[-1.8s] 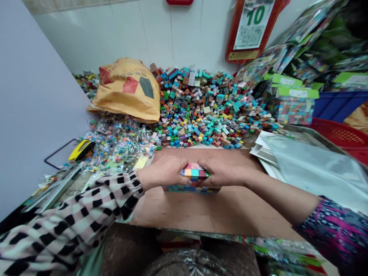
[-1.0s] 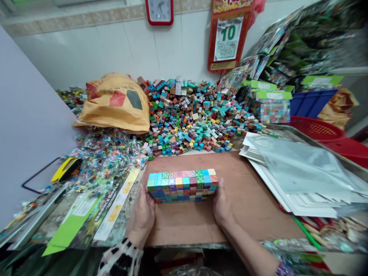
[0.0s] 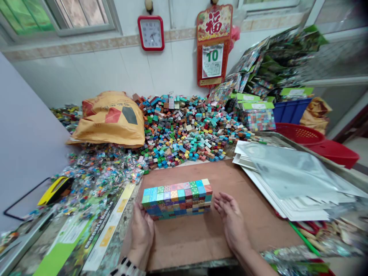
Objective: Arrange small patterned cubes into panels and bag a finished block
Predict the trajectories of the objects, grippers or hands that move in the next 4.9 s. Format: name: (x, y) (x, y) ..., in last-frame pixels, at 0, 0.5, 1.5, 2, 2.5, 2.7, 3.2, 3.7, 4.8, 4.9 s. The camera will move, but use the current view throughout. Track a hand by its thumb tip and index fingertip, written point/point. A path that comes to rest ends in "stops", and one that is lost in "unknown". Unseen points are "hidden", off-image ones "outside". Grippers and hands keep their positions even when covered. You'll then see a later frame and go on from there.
clear plastic bag: hidden hidden hidden hidden hidden hidden hidden (297, 169) (257, 223) (257, 224)
left hand: (137, 200)/(147, 195) (127, 220)/(138, 225) outside outside (220, 257)/(222, 255) (213, 242)/(212, 246) (212, 243)/(211, 251) (212, 244)/(212, 252) (248, 248)/(244, 253) (247, 250)/(242, 255)
right hand: (222, 200)/(220, 195) (236, 221)/(232, 216) outside outside (240, 262)/(237, 258) (255, 189)/(252, 186) (254, 160)/(253, 154) (266, 156)/(260, 159) (248, 255)/(240, 232) (251, 254)/(240, 232)

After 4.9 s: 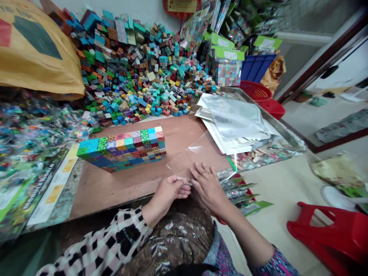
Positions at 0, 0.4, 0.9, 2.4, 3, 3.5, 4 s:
clear plastic bag: (201, 162) (200, 160) (201, 160) (202, 165) (212, 171) (241, 191) (254, 210)
left hand: (189, 180)/(186, 184) (189, 181)/(187, 184) (190, 179)/(187, 183) (191, 185)/(190, 190) (188, 174)/(191, 175) (220, 194)/(218, 199) (250, 220)/(245, 223)
right hand: (193, 182)/(189, 170) (196, 180)/(189, 172) (194, 180)/(188, 171) (204, 180)/(199, 177) (200, 193)/(195, 192) (230, 227)/(223, 204) (246, 239)/(249, 217)

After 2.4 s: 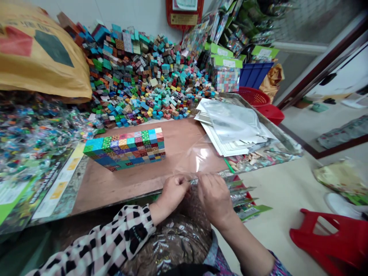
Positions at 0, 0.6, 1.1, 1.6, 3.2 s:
clear plastic bag: (200, 165) (209, 171) (235, 189) (248, 208) (196, 215)
left hand: (189, 185)/(187, 189) (186, 174)/(189, 175) (216, 193)/(214, 198) (244, 218)/(239, 221) unknown
right hand: (200, 179)/(196, 176) (197, 192)/(192, 190) (223, 221)/(216, 200) (240, 237)/(243, 216) (204, 238)/(212, 258)

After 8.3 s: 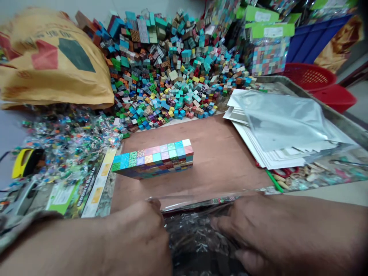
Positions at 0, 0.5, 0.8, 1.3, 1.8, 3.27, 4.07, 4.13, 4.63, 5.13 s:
clear plastic bag: (195, 221) (217, 202) (233, 188) (264, 161) (328, 165) outside outside outside outside (329, 136)

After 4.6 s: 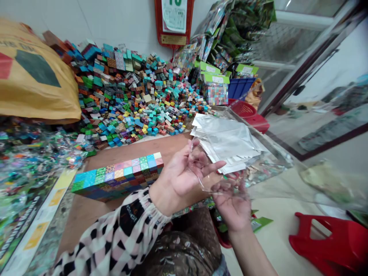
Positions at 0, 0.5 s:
clear plastic bag: (265, 159) (238, 145)
left hand: (192, 144)/(195, 144) (178, 141)/(173, 141)
right hand: (242, 181)/(240, 186) (244, 165)/(252, 170)

